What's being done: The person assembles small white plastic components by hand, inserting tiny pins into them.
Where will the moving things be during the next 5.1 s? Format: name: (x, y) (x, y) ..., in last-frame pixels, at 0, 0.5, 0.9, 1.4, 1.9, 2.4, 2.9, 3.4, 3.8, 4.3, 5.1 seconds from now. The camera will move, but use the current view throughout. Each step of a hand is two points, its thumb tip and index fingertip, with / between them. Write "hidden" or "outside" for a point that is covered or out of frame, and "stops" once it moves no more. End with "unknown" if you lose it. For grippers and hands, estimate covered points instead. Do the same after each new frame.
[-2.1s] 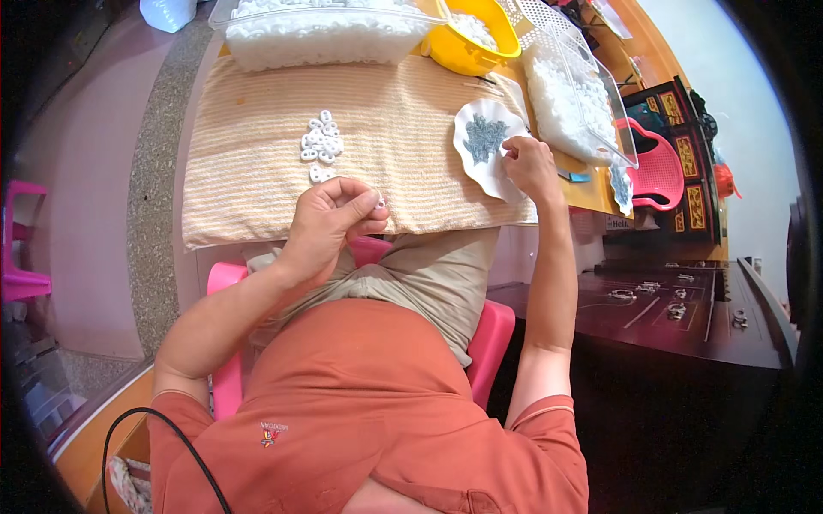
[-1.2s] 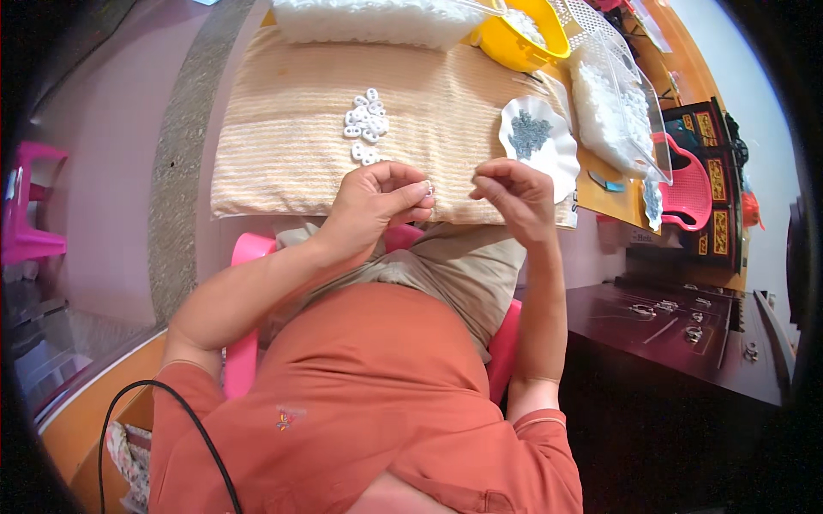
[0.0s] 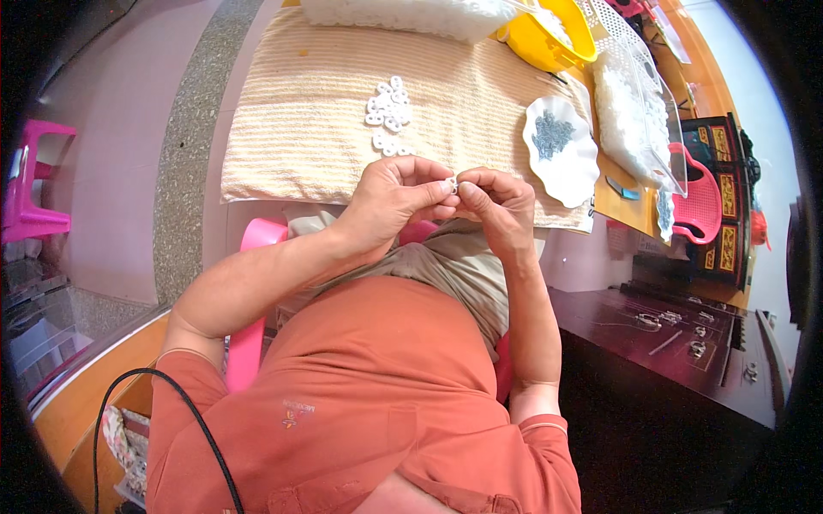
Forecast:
small white plastic plunger: (451, 185) (454, 186) (455, 188) (454, 188) (467, 198) (505, 245) (521, 265) (509, 257) (487, 232) (468, 207) (454, 186)
tiny metal spring pin: (457, 186) (459, 188) (461, 188) (459, 188) (473, 199) (514, 247) hidden hidden hidden hidden hidden
white two-hole plastic housing: hidden hidden hidden hidden hidden hidden hidden (442, 168) hidden hidden (475, 180)
left hand: (446, 182)/(450, 178) (449, 184)/(453, 181) (449, 183)/(455, 181) (449, 186)/(452, 184) (462, 197)/(465, 191) (496, 248)/(500, 239) (511, 272)/(516, 260) (502, 261)/(505, 253) (481, 234)/(484, 226) (460, 207)/(462, 199) (446, 185)/(447, 180)
right hand: (465, 187)/(459, 181) (467, 188)/(460, 183) (468, 189)/(460, 185) (464, 189)/(455, 190) (482, 201)/(471, 196) (473, 188)/(471, 181) (434, 176)/(439, 169) (452, 176)/(447, 169) (490, 171)/(487, 164) (482, 171)/(477, 163) (478, 192)/(472, 170)

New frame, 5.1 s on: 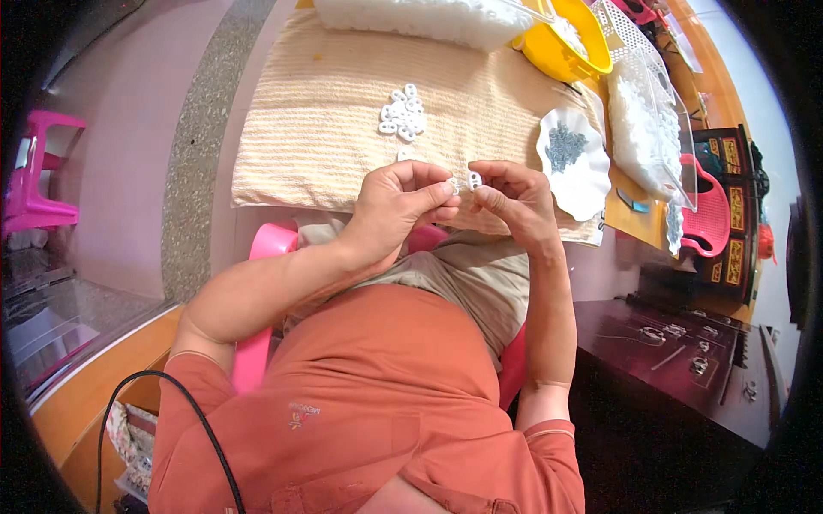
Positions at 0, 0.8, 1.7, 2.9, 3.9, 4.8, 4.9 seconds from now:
white two-hole plastic housing: (475, 180) (472, 188) (470, 192) (469, 198) (471, 198) (467, 203) (466, 203)
left hand: (446, 185)/(446, 180) (453, 188)/(455, 181) (452, 192)/(453, 185) (453, 194)/(453, 189) (450, 196)/(453, 189) (452, 201)/(452, 196) (451, 201)/(452, 196)
right hand: (478, 192)/(472, 170) (476, 200)/(468, 175) (474, 201)/(465, 178) (473, 209)/(464, 185) (475, 208)/(467, 186) (470, 215)/(463, 191) (470, 215)/(463, 191)

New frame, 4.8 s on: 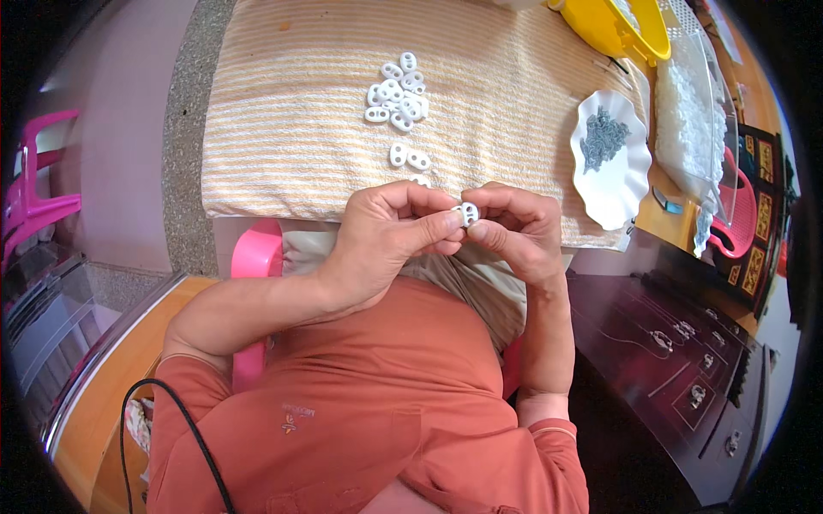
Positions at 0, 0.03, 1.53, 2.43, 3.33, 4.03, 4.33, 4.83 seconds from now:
white two-hole plastic housing: (469, 213) (468, 213) (481, 221) (481, 207) (493, 260) (483, 257) (486, 254) (590, 144)
left hand: (450, 215)/(452, 206) (449, 215)/(451, 206) (469, 222)/(469, 210) (458, 201)/(469, 198) (472, 247)/(466, 252) (472, 251)/(463, 251) (474, 253)/(469, 248) (479, 240)/(475, 241)
right hand: (472, 228)/(466, 198) (472, 228)/(466, 198) (488, 236)/(478, 203) (477, 220)/(481, 195) (495, 284)/(493, 244) (477, 275)/(481, 240) (481, 269)/(483, 249) (595, 156)/(595, 142)

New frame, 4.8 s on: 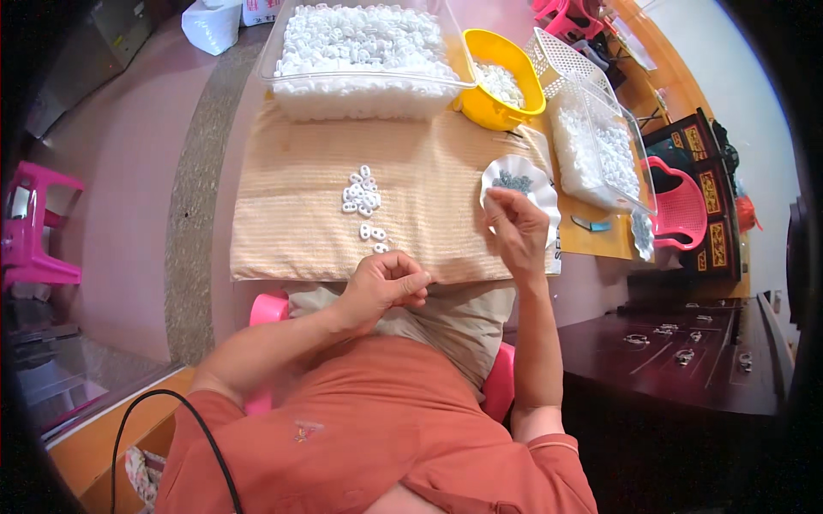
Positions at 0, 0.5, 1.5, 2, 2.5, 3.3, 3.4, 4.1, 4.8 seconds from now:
white two-hole plastic housing: (378, 234) (378, 234) (376, 235) (379, 234) hidden hidden hidden (397, 220) (397, 220)
left hand: (424, 276)/(423, 279) (424, 278)/(422, 280) (431, 300)/(428, 299) (430, 300)/(428, 300) (432, 300)/(429, 298) (428, 290)/(427, 287) (429, 291)/(428, 287) (418, 266)/(414, 268) (383, 228)/(390, 227)
right hand: (491, 202)/(490, 192) (568, 96)/(573, 83) (388, 239)/(388, 228) (388, 242)/(389, 228) (396, 217)/(393, 205) (386, 192)/(384, 179) (384, 191)/(383, 179) (395, 195)/(398, 189) (400, 240)/(400, 229)

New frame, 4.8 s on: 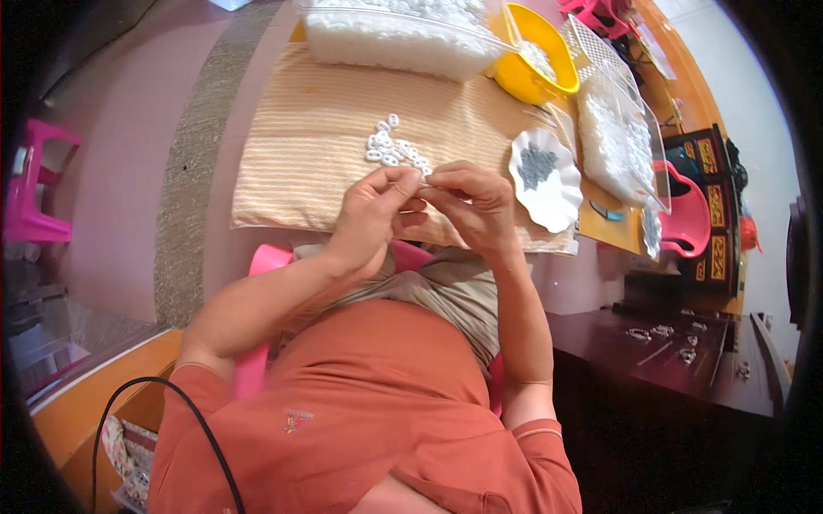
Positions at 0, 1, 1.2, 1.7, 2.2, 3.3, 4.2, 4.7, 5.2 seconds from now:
small white plastic plunger: (422, 188) (437, 201) (439, 209) (441, 215) (443, 218) (442, 220) (443, 225) stops
left hand: (413, 179)/(420, 179) (430, 203)/(434, 198) (429, 206)/(434, 200) (434, 214)/(437, 207) (436, 218)/(439, 210) (437, 219)/(439, 214) (438, 224)/(441, 218) stops
right hand: (429, 195)/(431, 182) (439, 214)/(443, 208) (466, 212)/(467, 209) (540, 187)/(540, 179) (534, 187)/(534, 180) (535, 194)/(532, 188) (533, 190)/(533, 181) stops

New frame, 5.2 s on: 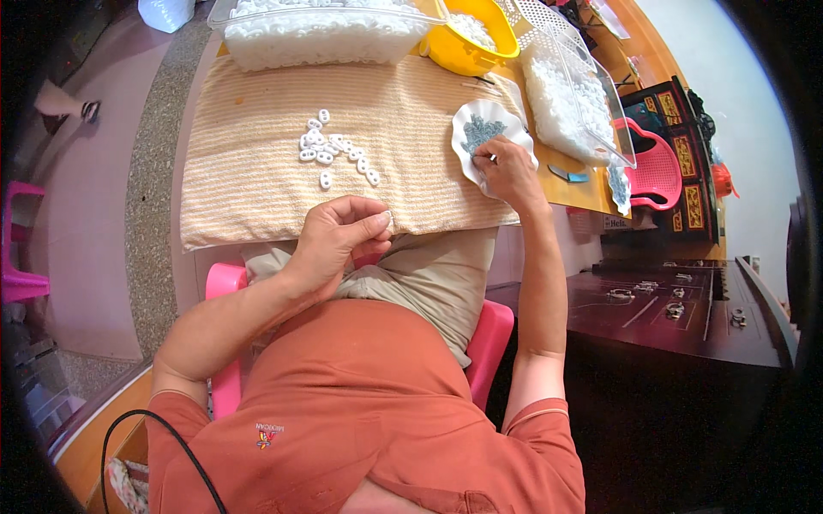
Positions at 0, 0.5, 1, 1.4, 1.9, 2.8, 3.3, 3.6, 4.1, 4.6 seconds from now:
tiny metal spring pin: (473, 155) (479, 154) (480, 155) (484, 155) (486, 154) (402, 215) (400, 213) (397, 211) hidden hidden
left hand: (382, 216)/(385, 211) (383, 217)/(385, 213) (383, 218)/(387, 212) (385, 220)/(388, 214) (384, 225)/(391, 217) (389, 218)/(399, 220) (387, 213)/(396, 220) (391, 217)/(393, 222) (387, 211)/(391, 216) (381, 205)/(386, 216)
right hand: (481, 160)/(481, 153) (484, 160)/(481, 152) (486, 161)/(485, 157) (485, 159)/(487, 159) (486, 157)/(485, 158) (406, 222)/(404, 215) (406, 218)/(400, 212) (400, 213)/(397, 216) (397, 211)/(394, 213) (432, 189)/(432, 194)

